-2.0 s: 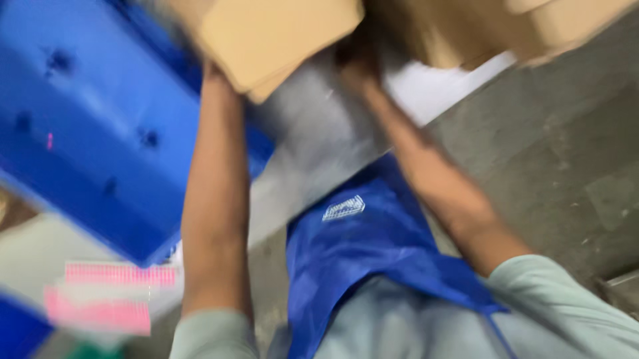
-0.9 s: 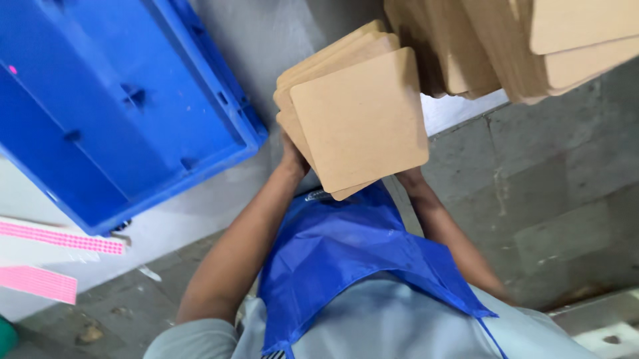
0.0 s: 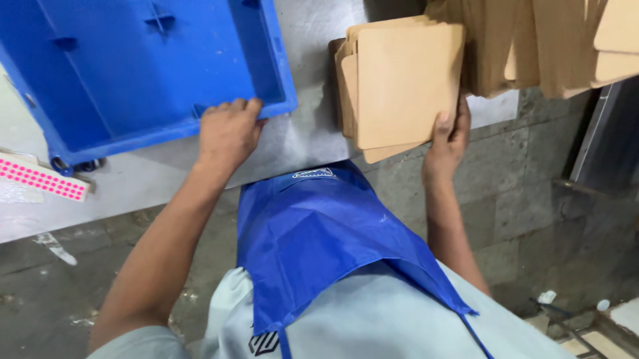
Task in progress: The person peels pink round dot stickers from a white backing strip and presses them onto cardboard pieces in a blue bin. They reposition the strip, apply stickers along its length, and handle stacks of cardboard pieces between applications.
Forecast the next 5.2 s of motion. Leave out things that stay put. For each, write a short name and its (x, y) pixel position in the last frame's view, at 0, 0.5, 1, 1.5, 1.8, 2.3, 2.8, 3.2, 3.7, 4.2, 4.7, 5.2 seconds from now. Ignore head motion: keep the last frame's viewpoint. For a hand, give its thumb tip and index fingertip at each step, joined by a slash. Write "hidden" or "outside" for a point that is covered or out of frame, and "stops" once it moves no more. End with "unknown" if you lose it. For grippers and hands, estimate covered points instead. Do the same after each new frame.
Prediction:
blue plastic bin: (140, 30) (182, 53) (141, 32) (141, 32) (213, 70) (208, 33) stops
white strip of pink dot stickers: (35, 177) (35, 177) (35, 177) (35, 177) (35, 177) (35, 177) outside (106, 109) (219, 108) (199, 108) (197, 122) (219, 114)
stack of cardboard squares: (404, 88) (404, 79) (350, 83) (383, 66) (400, 69) (421, 64) stops
left hand: (267, 129)/(256, 107) (313, 177)/(315, 153) (317, 115)/(279, 68) (304, 74)/(268, 32) (228, 173)/(215, 179) outside outside/(0, 173) (206, 143)/(218, 134) (225, 117)/(215, 97) (258, 121)/(241, 99) (270, 128)/(253, 119) (239, 113)/(229, 89)
right hand: (446, 110)/(460, 90) (432, 104)/(464, 81) (361, 102)/(413, 76) (425, 87)/(439, 62) (438, 90)/(421, 72) (562, 61)/(510, 32) (408, 118)/(411, 96) (199, 182)/(189, 114) (295, 118)/(304, 118) (317, 110)/(321, 131) (308, 123)/(311, 130) (305, 136)/(307, 126)

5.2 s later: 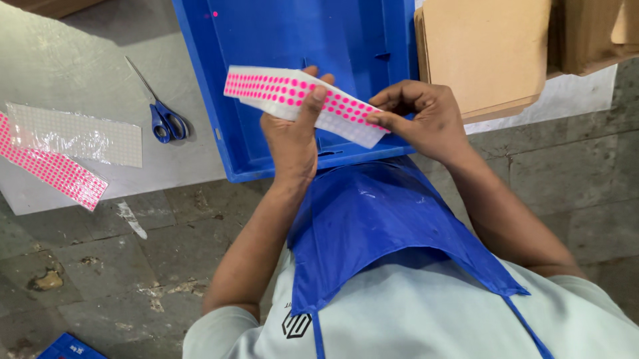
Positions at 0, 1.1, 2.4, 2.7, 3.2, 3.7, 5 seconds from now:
white strip of pink dot stickers: (298, 98) (317, 81) (310, 77) (324, 75) (336, 89) (357, 110) (361, 116)
left hand: (321, 90)/(312, 73) (352, 113)/(347, 111) (331, 87)/(327, 89) (343, 90)/(335, 87) (340, 89)/(335, 82) (308, 72)/(311, 70) (330, 70)/(324, 68)
right hand: (372, 116)/(374, 108) (359, 123)/(373, 133) (353, 114)/(360, 112) (355, 106)/(366, 113) (353, 104)/(366, 111) (351, 102)/(362, 104) (348, 95)/(361, 100)

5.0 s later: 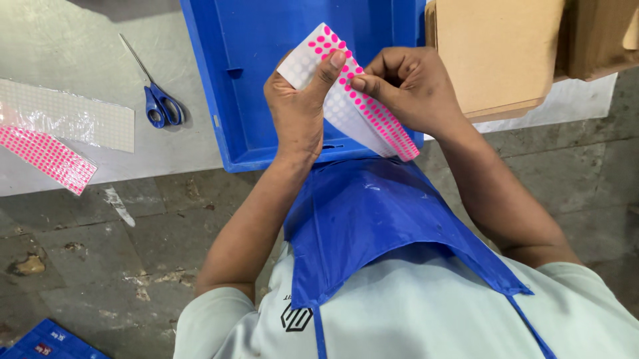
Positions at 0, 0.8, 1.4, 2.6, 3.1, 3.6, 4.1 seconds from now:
white strip of pink dot stickers: (364, 108) (364, 105) (363, 106) (358, 96) (293, 96) (357, 90) (354, 94)
brown cardboard square: hidden hidden hidden (496, 49) (430, 52) (282, 97) (282, 97)
left hand: (339, 56)/(333, 54) (327, 56)/(323, 39) (325, 54)/(319, 44) (343, 71)/(339, 67) (271, 75)/(263, 64) (361, 82)/(356, 63) (362, 82)/(356, 63)
right hand: (356, 84)/(367, 89) (354, 73)/(362, 78) (351, 71)/(361, 81) (432, 34)/(441, 34) (435, 61)/(516, 2) (379, 64)/(379, 55) (437, 48)/(449, 49)

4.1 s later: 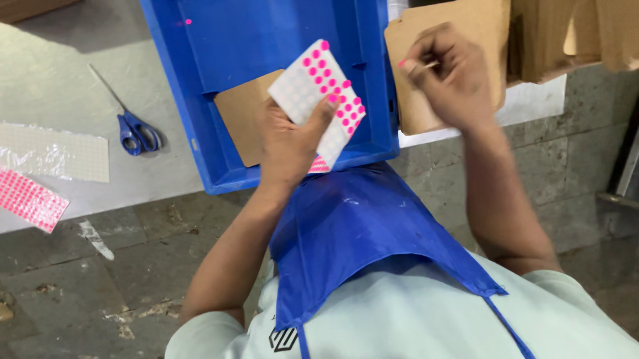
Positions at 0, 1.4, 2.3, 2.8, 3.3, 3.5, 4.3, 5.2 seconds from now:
white strip of pink dot stickers: (327, 112) (305, 111) (316, 105) (312, 109) (328, 106) (330, 107) (302, 110) (296, 103)
brown cardboard square: hidden hidden (457, 59) (403, 73) (264, 96) (264, 96) (264, 96) hidden
brown cardboard square: hidden hidden hidden hidden (420, 67) (420, 67) (422, 64) (273, 91)
left hand: (334, 101)/(327, 83) (311, 112)/(303, 98) (317, 96)/(307, 83) (317, 103)/(305, 88) (331, 96)/(320, 84) (336, 97)/(325, 85) (312, 104)/(293, 89) (304, 100)/(270, 79)
right hand: (402, 65)/(412, 65) (456, 59)/(475, 57) (379, 96)/(386, 90) (408, 74)/(455, 42) (352, 98)/(360, 89) (352, 101)/(359, 90) (412, 72)/(463, 39) (447, 64)/(512, 25)

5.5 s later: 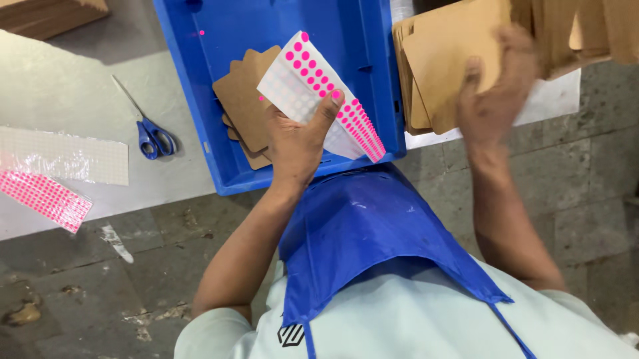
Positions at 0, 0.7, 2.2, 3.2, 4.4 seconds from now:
white strip of pink dot stickers: (324, 102) (347, 108) (336, 103) (358, 104) (339, 106)
brown cardboard square: (459, 62) (291, 93) stops
brown cardboard square: hidden hidden (470, 63) (470, 63) (326, 103)
left hand: (337, 96)/(322, 82) (354, 96)/(342, 87) (349, 103)/(341, 93) (367, 102)/(363, 98) (350, 97)/(338, 85)
right hand: (466, 68)/(489, 43) (373, 104)/(382, 90) (383, 89)/(380, 82) (382, 115)/(386, 101) (372, 84)/(390, 70)

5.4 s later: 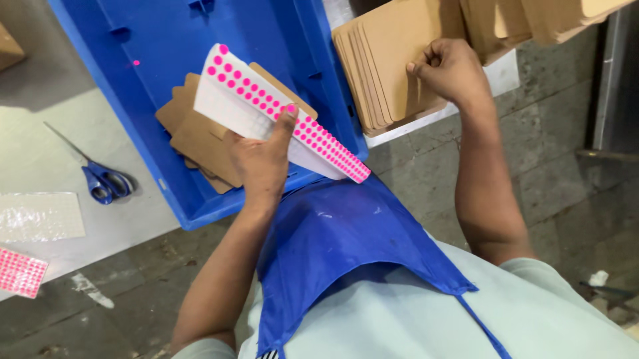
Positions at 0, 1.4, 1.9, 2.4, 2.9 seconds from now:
white strip of pink dot stickers: (275, 115) (262, 120) (282, 118) (267, 119) (269, 113)
brown cardboard square: hidden (400, 61) (312, 85) (281, 104) (281, 104)
brown cardboard square: hidden hidden (399, 59) (399, 59) (309, 99)
left hand: (291, 111)/(280, 106) (280, 117)/(244, 93) (291, 107)/(282, 101) (288, 115)/(276, 110) (288, 110)/(279, 106)
right hand: (409, 66)/(425, 67) (405, 74)/(440, 62) (315, 118)/(320, 110) (378, 82)/(379, 79) (324, 102)/(337, 91)

